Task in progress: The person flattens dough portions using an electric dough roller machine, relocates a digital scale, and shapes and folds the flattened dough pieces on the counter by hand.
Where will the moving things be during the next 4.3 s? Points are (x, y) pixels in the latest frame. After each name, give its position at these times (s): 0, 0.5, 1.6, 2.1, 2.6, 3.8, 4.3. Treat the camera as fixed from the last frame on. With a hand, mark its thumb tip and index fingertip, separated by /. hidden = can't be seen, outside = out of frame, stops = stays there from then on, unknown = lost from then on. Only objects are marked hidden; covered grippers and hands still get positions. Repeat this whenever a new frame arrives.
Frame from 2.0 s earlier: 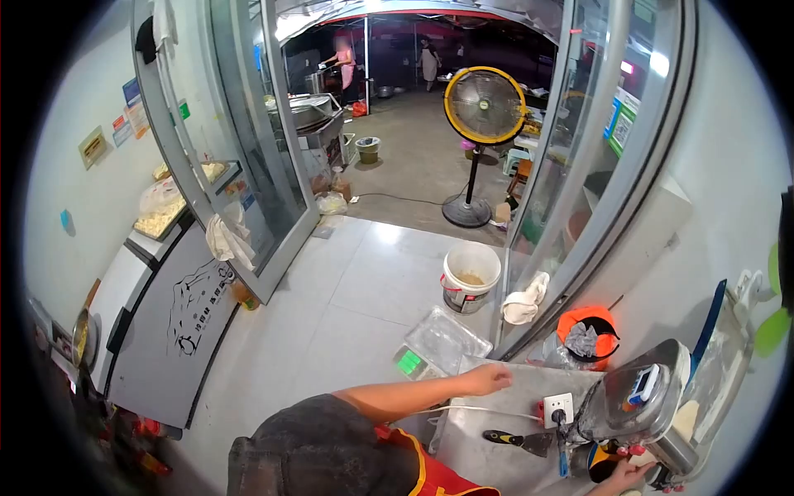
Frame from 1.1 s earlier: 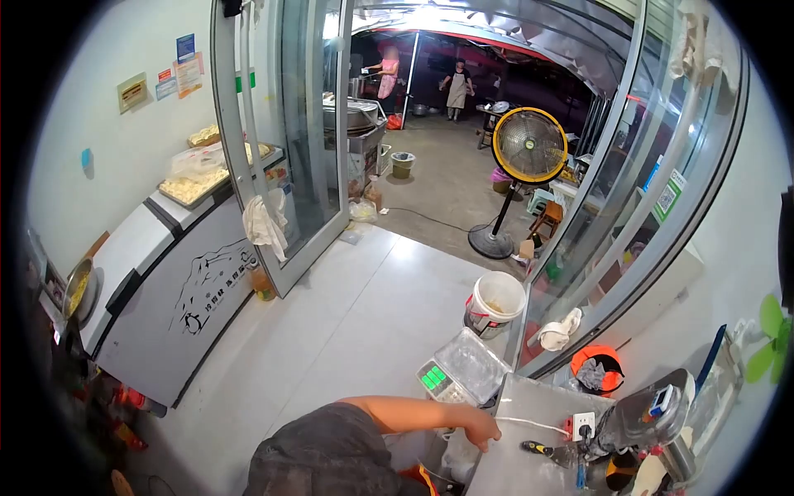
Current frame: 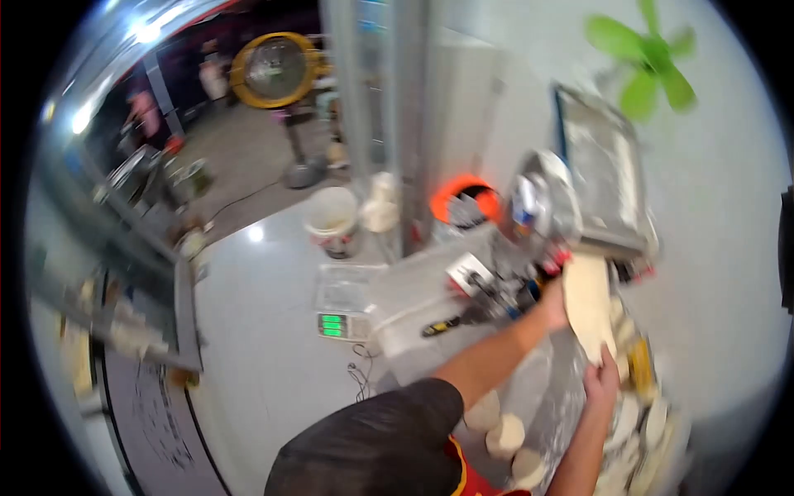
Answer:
long oval dough sheet: (588, 304) (575, 311) (575, 365) (572, 366) (572, 366) (572, 366) hidden
left hand: (577, 271)/(595, 274) (582, 260)/(599, 267) (469, 366)/(469, 357) (336, 376)/(336, 374) (265, 356)/(268, 358) (297, 314)/(296, 316) (310, 303)/(313, 308)
right hand: (604, 347)/(601, 339) (589, 367)/(585, 359) (570, 388)/(580, 376) (440, 422)/(443, 408) (330, 367)/(336, 359) (354, 321)/(358, 320) (408, 311)/(406, 311)

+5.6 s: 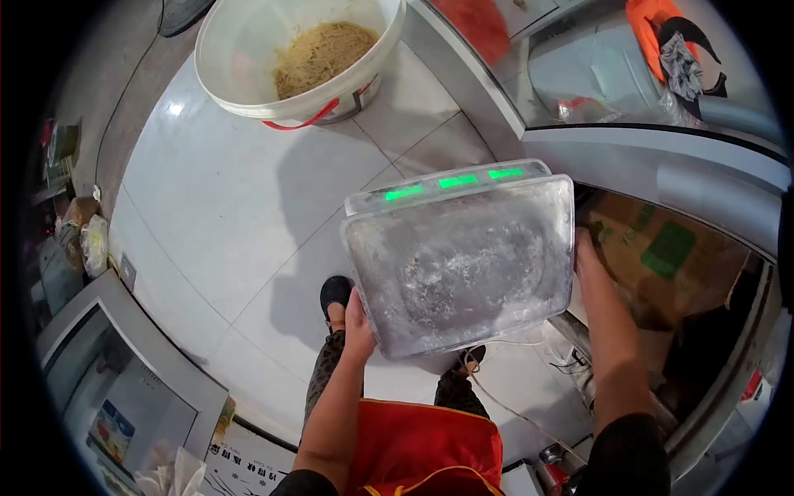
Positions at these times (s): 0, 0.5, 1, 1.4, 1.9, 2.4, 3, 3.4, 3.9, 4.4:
digital scale with steel tray: (459, 260) (464, 265) (462, 266) (461, 266) (463, 265) (464, 285) outside outside outside outside
left hand: (380, 305)/(375, 284) (386, 303)/(377, 281) (385, 304)/(375, 279) (385, 304)/(377, 281) (381, 303)/(373, 281) (356, 315)/(360, 301) unknown
right hand: (568, 229)/(560, 232) (570, 230)/(561, 234) (566, 228)/(555, 232) (568, 233)/(557, 236) (576, 205)/(556, 214) (584, 251)/(556, 250) outside outside outside outside

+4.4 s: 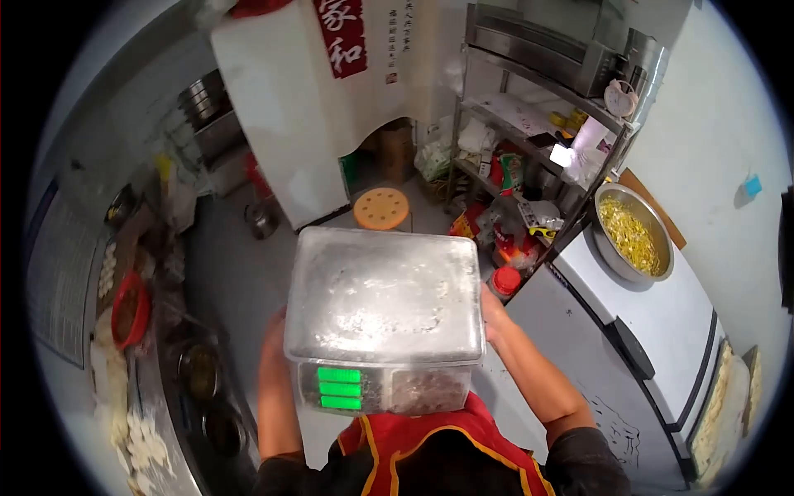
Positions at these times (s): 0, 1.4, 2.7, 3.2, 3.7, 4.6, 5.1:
digital scale with steel tray: (385, 310) (495, 113) (498, 104) (503, 96) (503, 96) hidden hidden
left hand: (295, 309)/(302, 304) (471, 80)/(475, 85) (466, 90)/(468, 89) (481, 89)/(483, 88) (488, 114)/(492, 114) (436, 263)/(434, 261) (359, 428)/(367, 425)
right hand: (465, 274)/(447, 278) (543, 102)/(532, 104) (552, 156)/(558, 157) (553, 157)/(559, 155) (525, 178)/(533, 177) (300, 283)/(301, 289) (216, 354)/(216, 361)

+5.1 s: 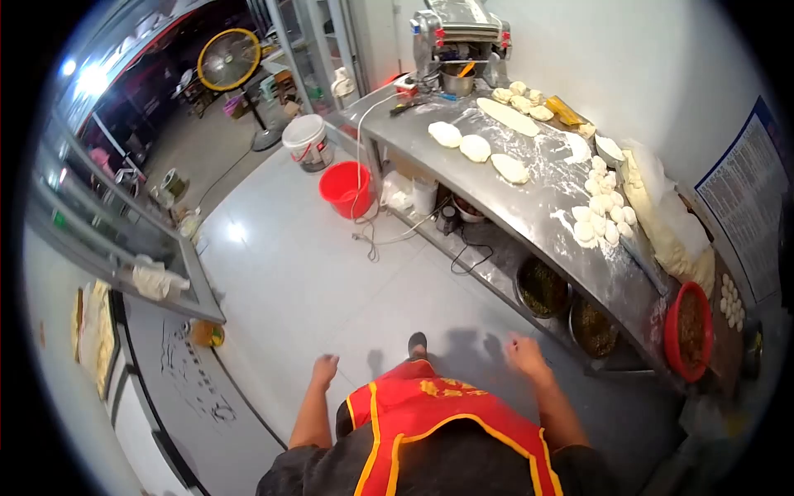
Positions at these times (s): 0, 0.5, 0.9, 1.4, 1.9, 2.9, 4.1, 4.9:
dough portion: (510, 167) (510, 167) (506, 166) (478, 32) (460, 21) (463, 22) (466, 50) (511, 93)
left hand: (336, 358)/(335, 361) (449, 164)/(442, 158) (487, 150)/(486, 154) (474, 23)/(476, 24) (454, 18)/(456, 14) (458, 20)/(459, 16) (457, 21)/(458, 19) (465, 64)/(469, 69)
right hand: (507, 346)/(507, 336) (524, 186)/(536, 183) (509, 172)/(519, 167) (482, 33)/(493, 33) (501, 107)/(508, 105) (479, 41)/(469, 42) (473, 60)/(476, 61) (505, 98)/(511, 95)

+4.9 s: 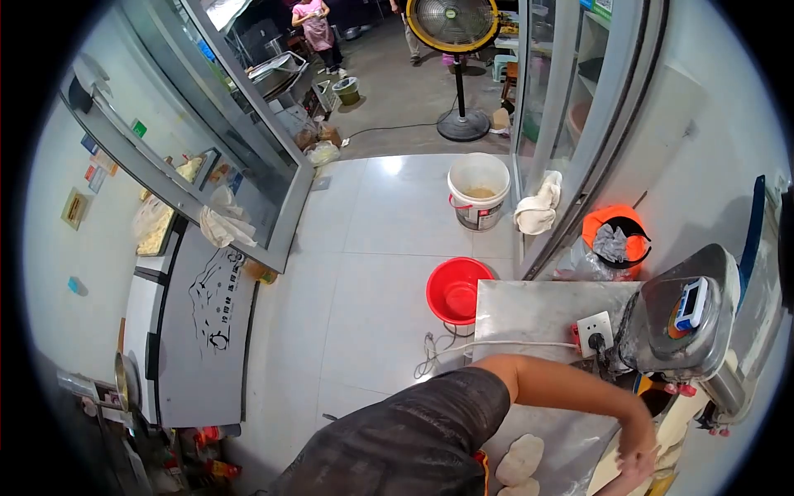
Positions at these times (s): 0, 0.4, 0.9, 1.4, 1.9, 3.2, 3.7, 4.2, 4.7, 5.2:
dough portion: (658, 444) (648, 448) (659, 433) (616, 462) (568, 486) (590, 473) stops
dough portion: (521, 490) (521, 490) (521, 490) (521, 490) (521, 490) (747, 325) (737, 353) (739, 358) (719, 369) (695, 387)
left hand: (627, 467)/(627, 466) (666, 392)/(666, 417) (689, 385)/(697, 396) (653, 422)/(650, 433) (584, 457)/(584, 457) (744, 325)/(756, 314) (740, 346)/(747, 339) (736, 357)/(743, 345) (734, 360)/(740, 342) (732, 361)/(737, 343)
right hand: (643, 448)/(655, 445) (632, 462)/(645, 462) (626, 480)/(630, 473) outside outside outside (664, 450)/(667, 441) (704, 401)/(700, 379) (700, 391)/(700, 377) (695, 398)/(695, 383)

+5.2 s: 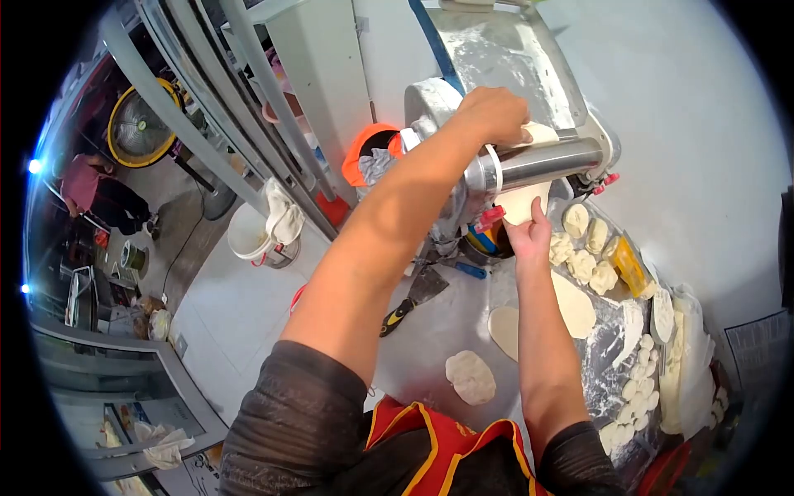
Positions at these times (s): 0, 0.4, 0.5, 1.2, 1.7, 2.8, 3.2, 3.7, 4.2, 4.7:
dough portion: (524, 192) (527, 206) (527, 209) (536, 229) (540, 249) (588, 376) stops
dough portion: (470, 377) (470, 377) (470, 377) (470, 377) (470, 377) (470, 377) (477, 380) (504, 355) (523, 84) (534, 117)
left hand: (526, 143)/(517, 125) (524, 143)/(518, 126) (523, 142)/(519, 124) (566, 133)/(562, 119) (520, 222)/(534, 222) (605, 332)/(606, 317) (466, 369)/(461, 357) (499, 355)/(498, 329) (517, 75)/(511, 51) (518, 125)/(526, 118)
right hand: (539, 196)/(526, 186) (537, 218)/(530, 210) (538, 226)/(532, 217) (556, 270)/(555, 257) (567, 297)/(565, 285) (576, 420)/(577, 411) (517, 412)/(520, 398) (498, 379)/(512, 367) (536, 365)/(551, 345) (531, 318)/(541, 299)

